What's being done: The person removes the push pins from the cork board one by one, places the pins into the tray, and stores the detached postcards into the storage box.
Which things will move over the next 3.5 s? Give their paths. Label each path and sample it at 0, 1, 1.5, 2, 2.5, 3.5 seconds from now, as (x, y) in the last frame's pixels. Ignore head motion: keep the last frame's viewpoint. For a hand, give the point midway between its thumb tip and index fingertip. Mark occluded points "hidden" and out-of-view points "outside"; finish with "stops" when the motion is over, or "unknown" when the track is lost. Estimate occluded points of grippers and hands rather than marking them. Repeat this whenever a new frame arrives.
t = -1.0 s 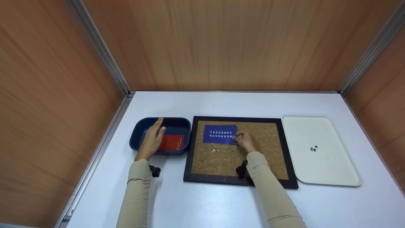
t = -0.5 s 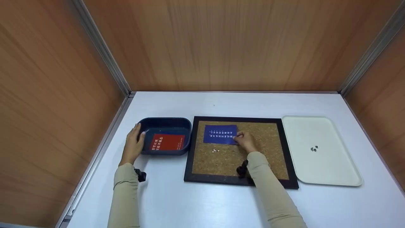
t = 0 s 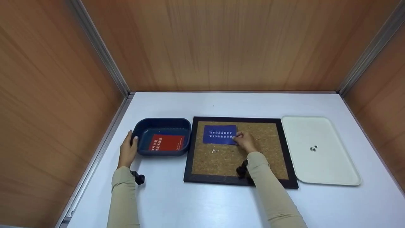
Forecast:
blue postcard with white text: (220, 134) (219, 135) (219, 135) (218, 134) (217, 130) (200, 126)

